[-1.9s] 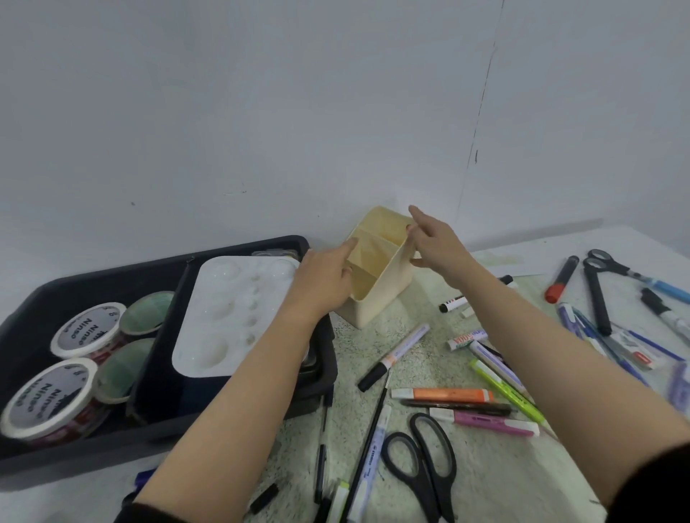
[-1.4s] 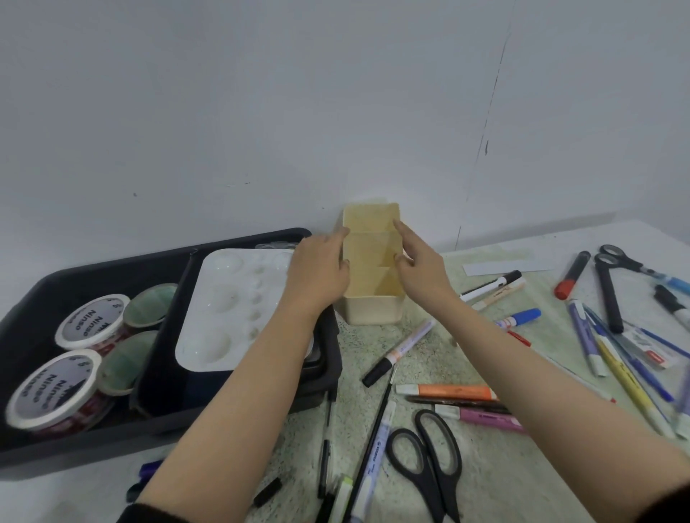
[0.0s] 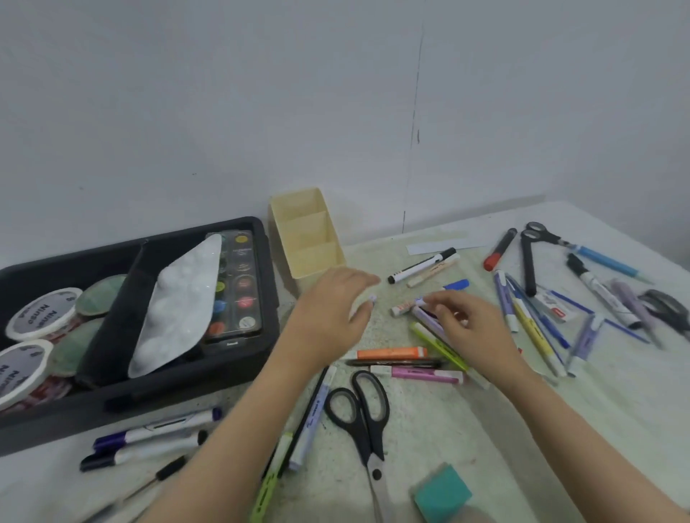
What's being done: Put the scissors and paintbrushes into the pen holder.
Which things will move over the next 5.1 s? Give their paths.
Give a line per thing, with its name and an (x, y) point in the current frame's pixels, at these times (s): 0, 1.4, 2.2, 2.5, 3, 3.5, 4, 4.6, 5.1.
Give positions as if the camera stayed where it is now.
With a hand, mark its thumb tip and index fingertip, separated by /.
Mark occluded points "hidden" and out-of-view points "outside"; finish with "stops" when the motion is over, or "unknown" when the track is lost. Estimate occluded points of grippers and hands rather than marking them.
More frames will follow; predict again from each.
large black scissors: (368, 440) (392, 404) (516, 325) (528, 314) (516, 311) (524, 316) (494, 279) (477, 270) (478, 279)
medium black scissors: (671, 313) (671, 313) (671, 313) (676, 306) (640, 275) (565, 298) (527, 262) (508, 254) (511, 258)
small black scissors: (544, 235) (544, 235) (544, 235) (544, 235) (544, 235) (544, 235) (544, 235) (534, 198) (484, 268)
left hand: (369, 298)/(377, 277) (356, 388)/(338, 349) (537, 347)/(559, 322) (553, 329)/(567, 309) (554, 321)/(558, 302) (572, 326)/(571, 302) (527, 281)/(534, 269) (508, 272)/(517, 262) (516, 294)/(522, 272)
right hand: (437, 307)/(421, 300) (395, 346)/(396, 330) (653, 293)/(649, 317) (668, 312)/(682, 322) (643, 279)/(663, 237) (560, 294)/(561, 265) (576, 234)/(574, 245) (560, 205)/(557, 199) (513, 284)/(516, 264)

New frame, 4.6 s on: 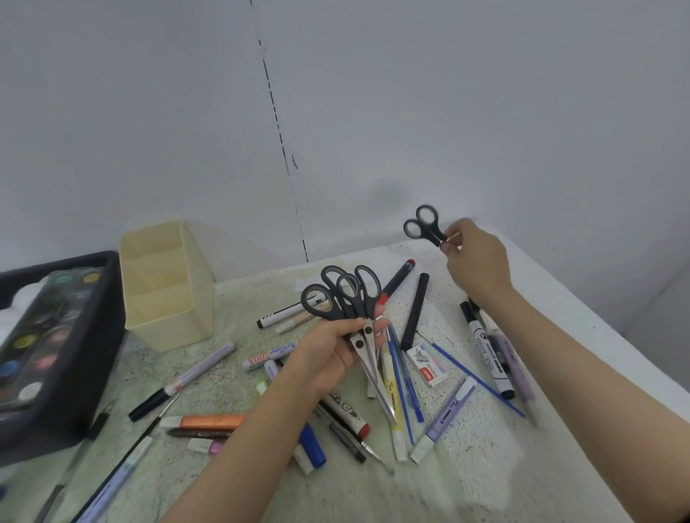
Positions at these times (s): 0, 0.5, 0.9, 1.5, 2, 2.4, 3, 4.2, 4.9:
cream pen holder: (167, 285) (167, 285) (167, 285) (167, 285) (167, 285) (167, 285) (156, 288) (144, 303) (144, 303)
large black scissors: (345, 318) (334, 335) (324, 344) (325, 355) (214, 322) (153, 211) (138, 176) (140, 219) (150, 227)
medium black scissors: (363, 305) (353, 314) (338, 328) (352, 335) (245, 299) (179, 194) (168, 162) (144, 242) (162, 243)
small black scissors: (430, 230) (343, 319) (349, 321) (366, 324) (263, 288) (197, 187) (179, 156) (129, 241) (147, 242)
left hand: (367, 325)/(380, 312) (359, 357)/(374, 329) (357, 353)/(364, 334) (361, 387)/(365, 363) (249, 359)/(267, 333) (119, 244)/(147, 246) (149, 339)/(164, 328) (156, 264)/(119, 228) (155, 249)/(149, 215)
right hand: (449, 241)/(448, 233) (358, 344)/(363, 320) (355, 324)/(339, 311) (336, 319)/(331, 270) (229, 294)/(209, 246) (152, 182)/(159, 137) (141, 146)/(161, 106) (147, 212)/(144, 182) (174, 205)/(162, 190)

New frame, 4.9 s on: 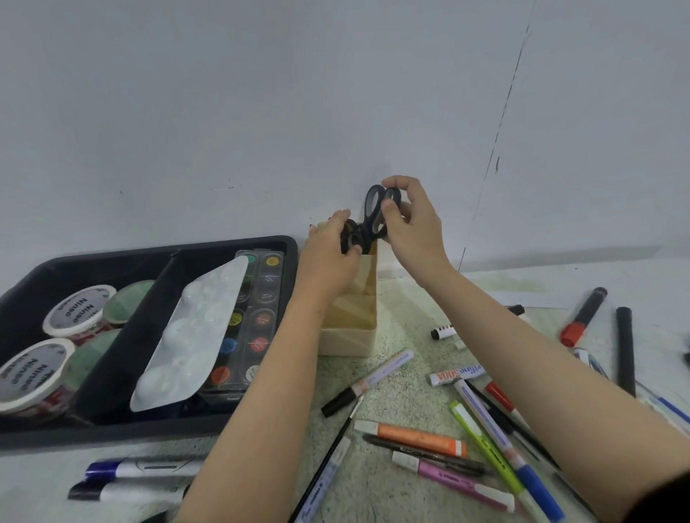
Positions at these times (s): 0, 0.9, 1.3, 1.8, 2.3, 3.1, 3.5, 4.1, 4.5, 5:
large black scissors: (373, 223) (361, 219) (359, 217) (366, 219) (371, 220) (371, 228) stops
small black scissors: (347, 235) (340, 239) (341, 236) (340, 238) (336, 239) (328, 245) stops
long black paintbrush: (326, 462) (326, 462) (326, 462) (326, 462) (326, 462) (337, 451) (370, 455) outside outside outside
black paintbrush: (517, 431) (517, 431) (517, 431) (517, 431) (517, 431) (517, 431) (517, 431) (517, 431) (545, 462) (548, 425)
left hand: (354, 243)/(348, 207) (317, 235)/(339, 214) (332, 225)/(334, 213) (327, 226)/(329, 221) (318, 241)/(325, 227) (329, 460)/(319, 470) (360, 477)/(359, 492) (516, 496)/(532, 511) (632, 513)/(635, 503) outside
right hand: (389, 201)/(382, 185) (382, 201)/(367, 181) (382, 204)/(363, 169) (377, 211)/(374, 170) (378, 217)/(385, 169) (422, 409)/(407, 385) (407, 450)/(394, 433) (648, 461)/(623, 453) outside outside

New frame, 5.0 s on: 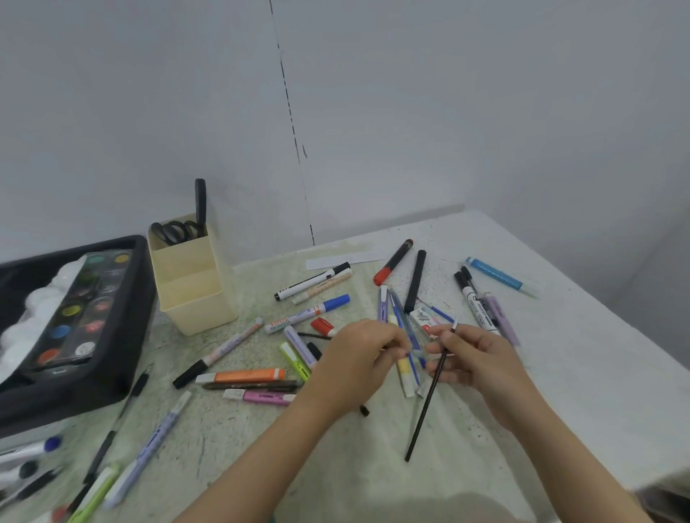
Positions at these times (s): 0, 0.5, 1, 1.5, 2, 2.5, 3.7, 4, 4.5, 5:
long black paintbrush: (431, 390) (443, 357) (479, 319) (486, 339) (497, 345) (476, 371) (241, 373) (197, 415) (167, 335) (174, 188)
black paintbrush: (372, 349) (429, 322) (480, 321) (489, 337) (501, 342) (479, 360) (252, 360) (211, 397) (180, 326) (183, 187)
blue paintbrush: (440, 313) (440, 313) (440, 313) (440, 313) (470, 332) (459, 332) (246, 344) (202, 368) (168, 317) (178, 180)
left hand: (405, 347)/(409, 348) (441, 317)/(440, 305) (447, 339)/(448, 335) (464, 315)/(468, 316) (457, 313)/(460, 316) (437, 298)/(448, 307) (209, 393)/(235, 390) (181, 437)/(197, 436) (115, 402)/(140, 390) (187, 340)/(167, 295)
right hand: (440, 333)/(428, 331) (458, 313)/(444, 316) (504, 298)/(491, 296) (514, 304)/(505, 296) (525, 311)/(516, 305) (482, 312)/(469, 310) (230, 356)/(218, 356) (189, 390)/(170, 397) (158, 297)/(155, 298) (169, 173)/(164, 174)

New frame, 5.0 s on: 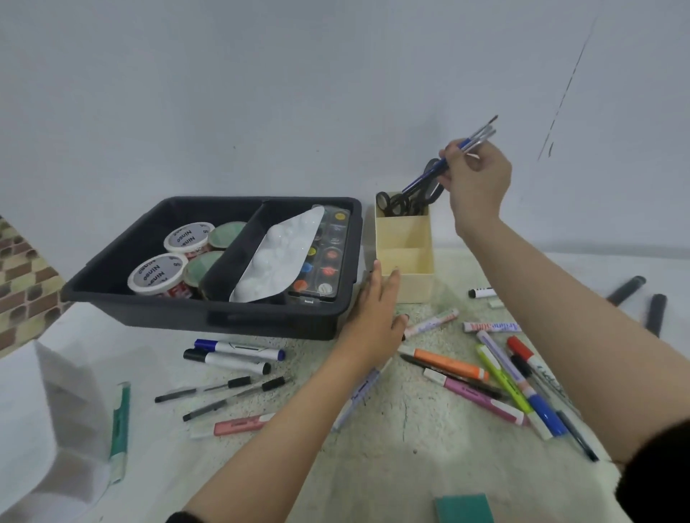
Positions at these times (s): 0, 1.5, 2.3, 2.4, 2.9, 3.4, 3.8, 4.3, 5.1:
long black paintbrush: (444, 166) (373, 187) (373, 195) stops
black paintbrush: (447, 166) (374, 187) (375, 196) stops
blue paintbrush: (450, 159) (373, 184) (377, 192) stops
pale lilac marker with black cap: (427, 325) (427, 325) (427, 325) (427, 325) (420, 325) (424, 252) (389, 209) (416, 227) (419, 233)
white marker with blue cap: (494, 327) (494, 327) (494, 327) (494, 327) (513, 330) (493, 268) (436, 222) (433, 229) (430, 234)
left hand: (405, 310)/(395, 263) (376, 191)/(383, 190) (393, 240)/(393, 203) (410, 283)/(420, 260) (396, 335)/(402, 325) (405, 255)/(403, 234) (376, 209)/(378, 187) (414, 232)/(425, 216) (419, 244)/(420, 215)
right hand: (450, 151)/(446, 151) (406, 197)/(408, 214) (453, 261)/(438, 258) (473, 289)/(459, 285) (526, 326)/(528, 319) (504, 263)/(527, 257) (442, 209)/(441, 181) (432, 233)/(433, 227) (450, 251)/(450, 219)

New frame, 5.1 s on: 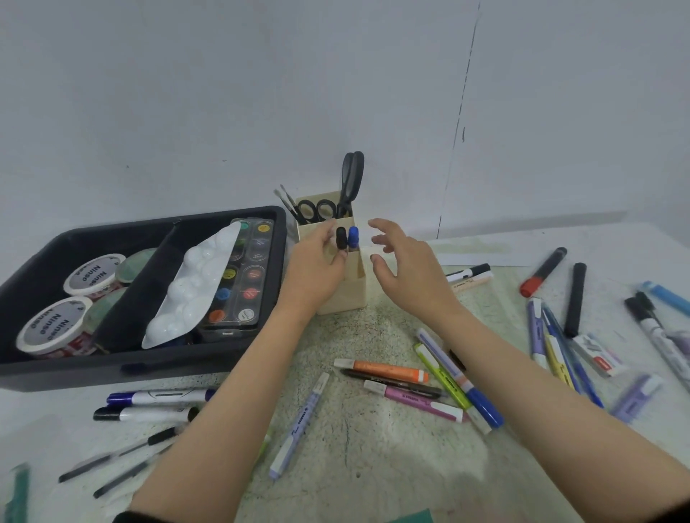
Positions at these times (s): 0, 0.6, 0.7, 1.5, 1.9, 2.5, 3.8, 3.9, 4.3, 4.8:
black marker with red cap: (543, 272) (561, 273) (563, 276) (518, 257) (466, 247) (328, 230) (330, 241) stops
white marker with black cap: (466, 274) (488, 276) (486, 275) (462, 292) (405, 289) (288, 216) (318, 242) stops
left hand: (342, 251)/(340, 219) (444, 287)/(454, 277) (442, 279)/(453, 268) (420, 294)/(437, 281) (400, 294)/(408, 282) (289, 224)/(269, 163) (327, 254)/(320, 217) (327, 259)/(312, 211) (421, 321)/(431, 293) (517, 357)/(527, 344)
right hand: (374, 255)/(369, 221) (550, 288)/(536, 280) (557, 290)/(543, 281) (531, 246)/(526, 210) (484, 237)/(503, 202) (330, 227)/(322, 209) (354, 250)/(344, 210) (367, 256)/(358, 215) (539, 312)/(530, 293) outside/(688, 357)

